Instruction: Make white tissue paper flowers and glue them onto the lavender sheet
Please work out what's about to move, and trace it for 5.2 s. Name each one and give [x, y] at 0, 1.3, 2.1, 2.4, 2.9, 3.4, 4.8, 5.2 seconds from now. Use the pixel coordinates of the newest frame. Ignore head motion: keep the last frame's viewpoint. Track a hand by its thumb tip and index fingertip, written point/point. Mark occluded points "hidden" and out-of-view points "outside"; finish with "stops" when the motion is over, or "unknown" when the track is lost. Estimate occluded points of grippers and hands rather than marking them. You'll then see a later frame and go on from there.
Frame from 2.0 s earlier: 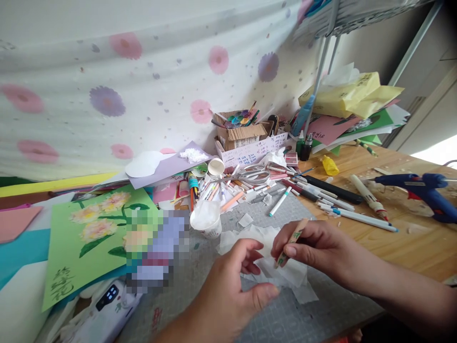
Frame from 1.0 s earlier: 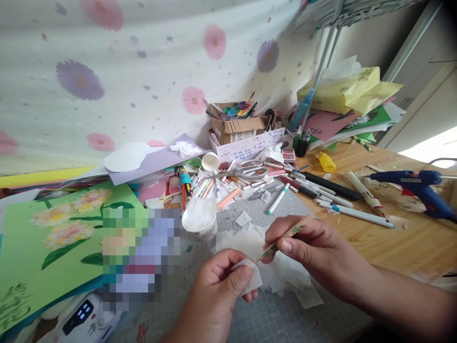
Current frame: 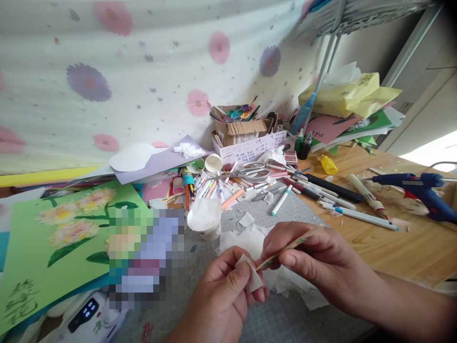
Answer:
flat craft tool with green pattern: [284, 250] [299, 263] [303, 275] [302, 263] [314, 232] [320, 239] [348, 248] [314, 263]
small white tissue paper square: [249, 273] [257, 281] [273, 286] [277, 280] [287, 246] [290, 255] [313, 262] [292, 284]
left hand: [252, 261]/[252, 273] [259, 267]/[260, 281] [275, 300]/[264, 303] [259, 276]/[252, 290] [219, 258]/[222, 255] [105, 322]/[121, 300] [183, 269]/[187, 261] [296, 299]/[272, 251]
right hand: [281, 259]/[273, 263] [287, 277]/[278, 285] [290, 291]/[287, 298] [295, 270]/[291, 277] [301, 237]/[297, 245] [312, 247]/[306, 253] [340, 261]/[330, 265] [306, 272]/[300, 277]

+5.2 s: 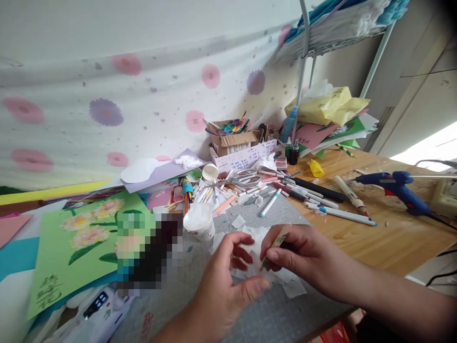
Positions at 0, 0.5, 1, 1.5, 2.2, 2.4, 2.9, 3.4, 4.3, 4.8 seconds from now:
flat craft tool with green pattern: [275, 247] [257, 242] [258, 244] [262, 240] [265, 239] [266, 239] [266, 239] [265, 240] stops
small white tissue paper square: [257, 264] [236, 267] [235, 265] [235, 260] [238, 262] [240, 264] [240, 262] [239, 262] [240, 262] [238, 259]
left hand: [265, 279]/[252, 244] [248, 262]/[245, 268] [245, 257]/[245, 270] [245, 257]/[246, 263] [248, 258]/[246, 261] [249, 260]/[246, 263] [247, 258]/[244, 268] [248, 258]/[244, 268] [244, 258]/[245, 265] [244, 259]/[243, 264]
right hand: [265, 252]/[267, 261] [248, 249]/[252, 260] [252, 247]/[253, 257] [257, 243]/[257, 254] [258, 248]/[252, 251] [258, 248]/[254, 252] [259, 249]/[256, 254] [259, 249]/[259, 258] [259, 250]/[261, 260] [257, 253]/[253, 260]

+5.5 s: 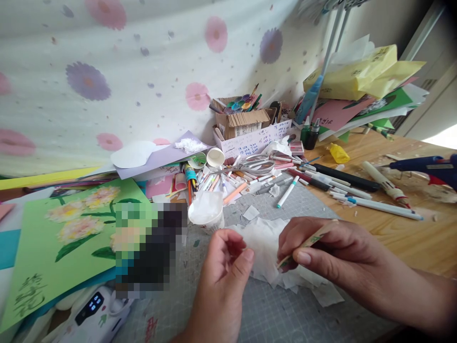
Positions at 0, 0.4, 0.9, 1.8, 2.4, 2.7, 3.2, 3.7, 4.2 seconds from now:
flat craft tool with green pattern: [303, 247] [302, 246] [301, 246] [316, 224] [297, 229] [297, 237] [312, 255] [302, 245] [304, 252]
small white tissue paper square: [267, 262] [271, 269] [273, 265] [248, 245] [252, 255] [261, 263] [270, 271] [264, 261] [261, 256]
left hand: [250, 246]/[243, 244] [279, 281]/[269, 280] [275, 279]/[268, 280] [242, 241]/[242, 251] [249, 245]/[240, 247] [260, 251]/[258, 256] [275, 267]/[272, 270] [273, 267]/[269, 268] [262, 253]/[261, 254]
right hand: [293, 257]/[287, 269] [292, 260]/[288, 269] [292, 259]/[298, 269] [307, 231]/[309, 241] [287, 241]/[286, 245] [292, 241]/[292, 250] [302, 271]/[298, 278] [291, 259]/[287, 265] [294, 264]/[290, 272]

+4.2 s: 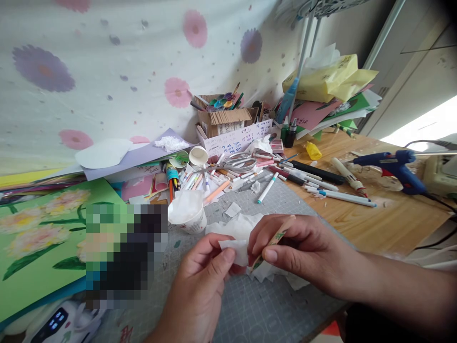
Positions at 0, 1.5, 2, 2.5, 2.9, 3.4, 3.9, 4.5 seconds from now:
flat craft tool with green pattern: [272, 243] [281, 234] [280, 240] [278, 240] stops
left hand: [237, 247]/[237, 249] [241, 255]/[239, 256] [237, 249]/[237, 259] [237, 252]/[238, 258] [237, 251]/[237, 246] [239, 255]/[237, 248] [238, 257]/[236, 252] [240, 258]/[237, 258]
right hand: [263, 255]/[259, 263] [272, 248]/[259, 249] [271, 254]/[258, 258] [267, 254]/[255, 256] [264, 258]/[254, 261] [263, 258]/[260, 269] stops

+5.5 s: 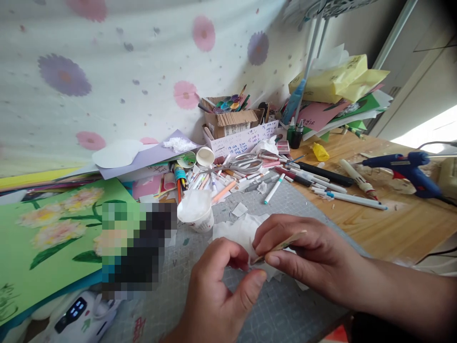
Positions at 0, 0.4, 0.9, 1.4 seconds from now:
flat craft tool with green pattern: [279, 247] [279, 242] [280, 235] [281, 220]
small white tissue paper square: [252, 260] [251, 253] [251, 252] [239, 240]
left hand: [257, 267]/[249, 270] [252, 260]/[251, 273] [248, 252]/[245, 265] [236, 242]/[236, 258]
right hand: [268, 260]/[263, 265] [266, 257]/[265, 264] [269, 247]/[268, 255] [270, 226]/[271, 233]

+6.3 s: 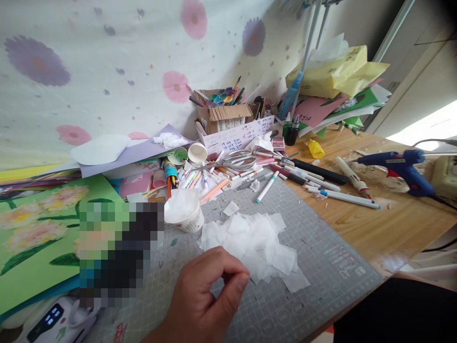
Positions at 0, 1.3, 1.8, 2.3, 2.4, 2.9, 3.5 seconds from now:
flat craft tool with green pattern: hidden hidden hidden [297, 229] [269, 243] [257, 266] [260, 263]
left hand: [242, 276]/[244, 285] [243, 277]/[247, 286] [243, 276]/[247, 285] [241, 277]/[247, 274] [239, 272]/[242, 259] [246, 277]/[246, 272] [238, 272]/[250, 279]

